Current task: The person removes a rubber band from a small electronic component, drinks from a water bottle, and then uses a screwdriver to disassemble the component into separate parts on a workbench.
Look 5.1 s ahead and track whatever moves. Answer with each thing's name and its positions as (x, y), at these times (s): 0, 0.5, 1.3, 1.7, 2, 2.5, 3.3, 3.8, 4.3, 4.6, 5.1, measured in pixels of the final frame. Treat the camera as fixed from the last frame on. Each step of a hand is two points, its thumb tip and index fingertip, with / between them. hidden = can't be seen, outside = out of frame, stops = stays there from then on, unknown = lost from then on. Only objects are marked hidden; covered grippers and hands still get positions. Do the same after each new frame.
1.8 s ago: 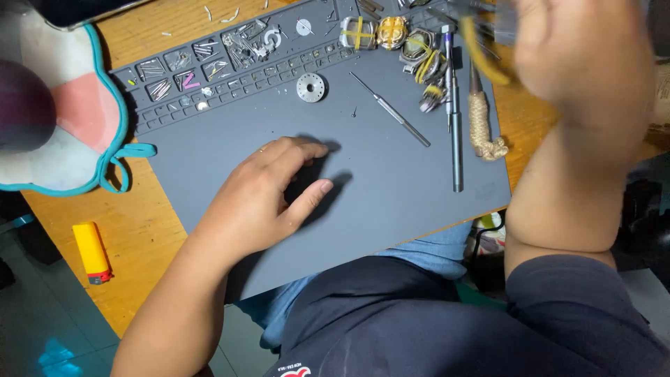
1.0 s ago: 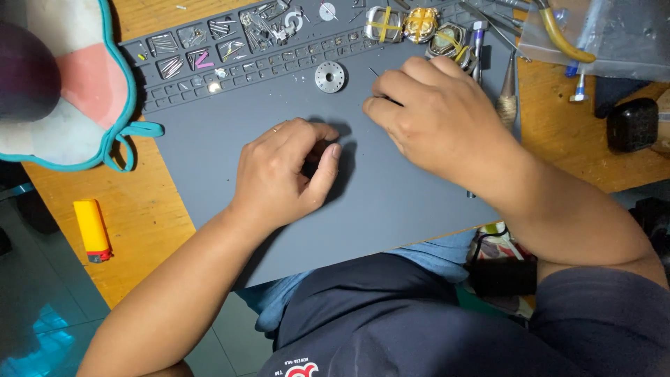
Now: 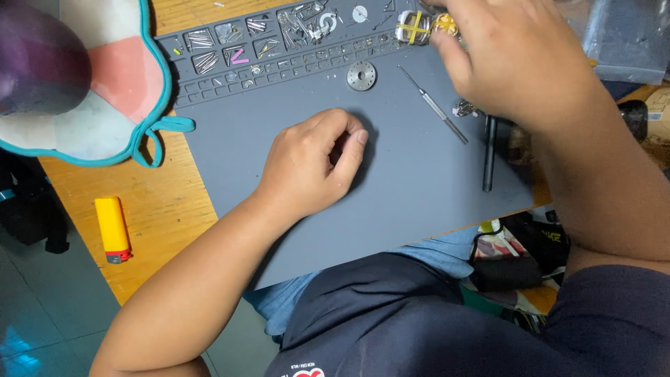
small silver watch case: (414, 28) (413, 32) (368, 116) (365, 119) (356, 109) (365, 120) (360, 127) (363, 132) (367, 136) (372, 138) (379, 148)
yellow rubber band: (412, 28) (413, 31) (368, 123) (365, 126) (357, 115) (367, 112) (368, 122) (370, 128) (370, 131) (377, 131) (386, 138)
yellow rubber band: (416, 26) (417, 31) (366, 112) (364, 114) (357, 103) (366, 113) (361, 125) (363, 129) (367, 132) (372, 133) (380, 142)
left hand: (357, 136)/(351, 144) (364, 141)/(362, 142) (362, 134)/(358, 87) (355, 126)/(360, 99) (348, 124)/(352, 103) (365, 143)/(356, 85) (372, 147)/(355, 103) (373, 149)/(359, 108) (378, 155)/(365, 114) (384, 158)/(369, 114) (386, 164)/(387, 121)

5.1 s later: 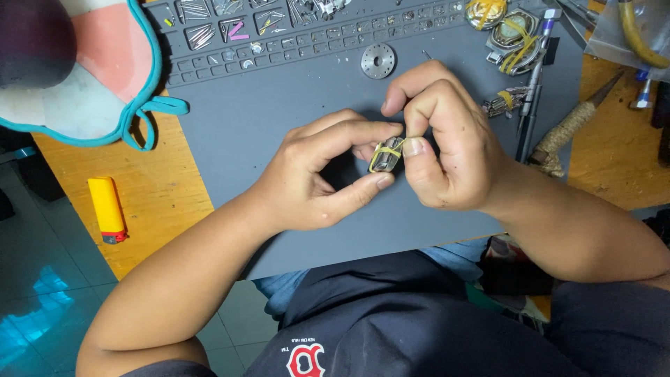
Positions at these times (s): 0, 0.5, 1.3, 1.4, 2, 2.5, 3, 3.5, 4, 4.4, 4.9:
small silver watch case: (386, 155) (372, 137) (365, 134) (362, 135) (363, 126) (355, 111) (371, 127) (360, 126) (368, 135) (359, 125) (342, 107)
yellow rubber band: (394, 149) (390, 128) (388, 135) (388, 137) (366, 126) (347, 105) (372, 126) (366, 132) (371, 138) (375, 135) (369, 135)
yellow rubber band: (386, 152) (371, 138) (370, 135) (366, 135) (362, 121) (363, 114) (370, 128) (358, 125) (366, 133) (359, 122) (345, 105)
left hand: (390, 179)/(396, 130) (369, 150)/(389, 117) (351, 130)/(378, 106) (348, 126)/(382, 106) (362, 128)/(376, 95) (341, 118)/(357, 78) (364, 136)/(365, 115) (344, 128)/(371, 94) (356, 147)/(385, 100) (375, 143)/(358, 117) (354, 126)/(339, 98)
right hand: (414, 143)/(414, 136) (407, 121)/(409, 130) (410, 129)/(411, 131) (411, 130)/(412, 132) (426, 135)/(434, 144) (379, 135)/(377, 69) (381, 134)/(381, 108) (375, 131)/(376, 117) (382, 132)/(387, 130) (400, 132)/(403, 130) (405, 142)/(408, 144)

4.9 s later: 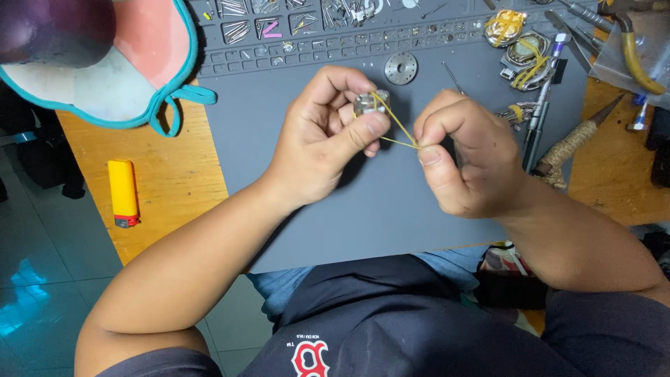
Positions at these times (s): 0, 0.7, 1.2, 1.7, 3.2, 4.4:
small silver watch case: (372, 105) (379, 126) (370, 81) hidden hidden hidden
yellow rubber band: (400, 130) (415, 109) (445, 140) (455, 1) stops
yellow rubber band: (375, 103) (385, 128) (374, 74) hidden hidden hidden
clear plastic pitcher with purple drink: (49, 28) (49, 28) (49, 28) (49, 28) (336, 171) outside
left hand: (382, 123)/(370, 96) (373, 111)/(390, 104) (356, 89)/(367, 60) (388, 154)/(385, 125) outside unknown
right hand: (428, 140)/(430, 143) (443, 111)/(439, 116) (466, 119)/(461, 127) (416, 117)/(417, 80) (419, 109)/(418, 69) (426, 117)/(424, 75)

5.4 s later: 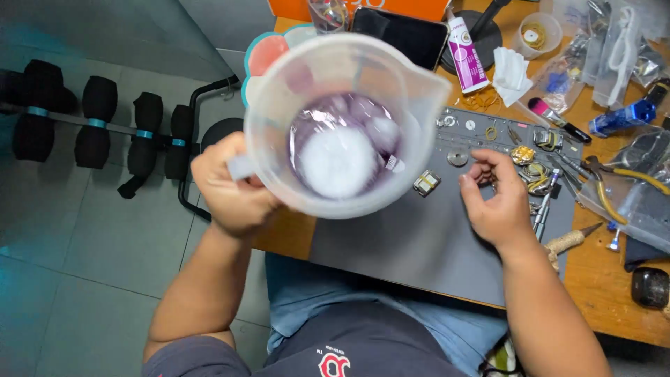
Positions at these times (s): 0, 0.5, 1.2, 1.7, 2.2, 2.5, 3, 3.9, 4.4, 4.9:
small silver watch case: (426, 183) (426, 183) (446, 184) (461, 184) (450, 183) (449, 185) (449, 186) (449, 191) stops
yellow rubber band: (426, 183) (426, 183) (444, 183) (457, 182) (454, 183) (450, 185) (449, 191) (448, 196) stops
clear plastic pitcher with purple drink: (343, 131) (258, 51) (274, 83) stops
left hand: (300, 183)/(267, 180) (259, 68)/(241, 86) (453, 152)/(452, 131) (465, 179)/(472, 145) (459, 179)/(465, 151) (456, 177)/(464, 147) (453, 169)/(470, 160) (455, 171)/(469, 171) (456, 173)/(469, 175) (456, 173)/(468, 180)
right hand: (467, 178)/(475, 158) (473, 177)/(482, 154) (432, 188)/(443, 163) (486, 171)/(475, 148) (471, 175)/(472, 166) (466, 177)/(474, 164) (465, 177)/(483, 166) (467, 175)/(469, 173) (466, 175)/(470, 177) (471, 178)/(473, 183)

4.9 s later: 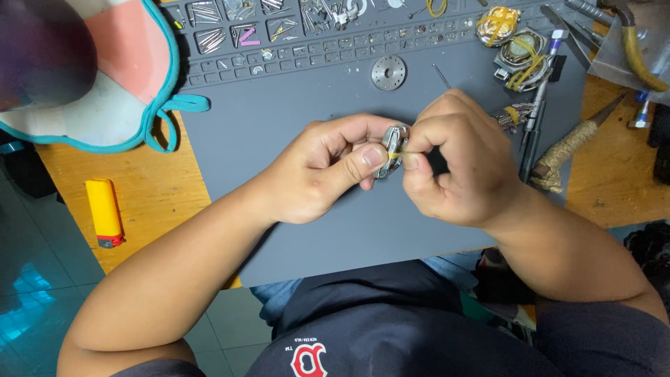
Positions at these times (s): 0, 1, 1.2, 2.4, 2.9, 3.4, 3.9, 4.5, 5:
left hand: (381, 154)/(409, 140) (383, 155)/(408, 127) (381, 152)/(407, 128) (381, 152)/(406, 124) (381, 153)/(406, 124) (383, 157)/(406, 134) (382, 156)/(407, 133) (383, 157)/(408, 128) (384, 159)/(406, 142)
right hand: (410, 147)/(417, 151) (401, 144)/(411, 151) (409, 148)/(418, 153) (398, 142)/(408, 146) (399, 139)/(407, 147) (403, 145)/(411, 152) (401, 145)/(410, 151) (401, 144)/(408, 150) (407, 150)/(419, 155)

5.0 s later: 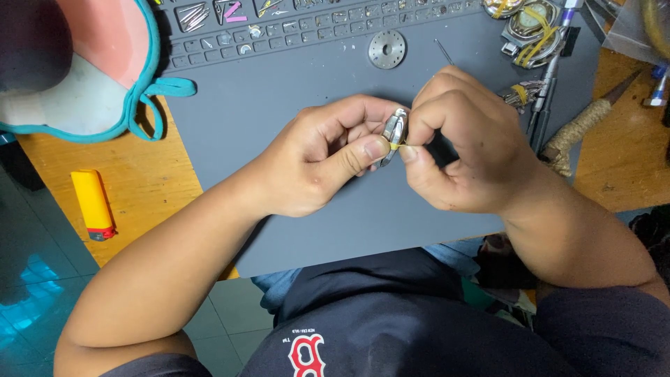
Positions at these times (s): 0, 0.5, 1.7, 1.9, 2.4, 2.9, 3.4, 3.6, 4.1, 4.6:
small silver watch case: (394, 136) (392, 123) (389, 123) (382, 129) (383, 132) (374, 125) (392, 147) (396, 155) (390, 147) (381, 142)
yellow rubber band: (396, 146) (390, 135) (389, 131) (388, 126) (385, 127) (380, 118) (392, 136) (401, 142) (383, 138) (400, 138)
left hand: (381, 144)/(405, 126) (390, 155)/(410, 119) (390, 145)/(401, 148) (380, 143)/(374, 161) (374, 138)/(400, 135) (367, 125)/(393, 121) (377, 136)/(405, 127) (380, 145)/(398, 131) (373, 128)/(407, 122) (379, 124)/(390, 145)
right hand: (407, 134)/(419, 139) (410, 123)/(422, 128) (409, 111)/(431, 147) (424, 107)/(436, 144) (417, 124)/(449, 142) (410, 116)/(437, 132) (423, 120)/(450, 138) (426, 122)/(455, 140) (427, 125)/(423, 125) (426, 134)/(428, 135)

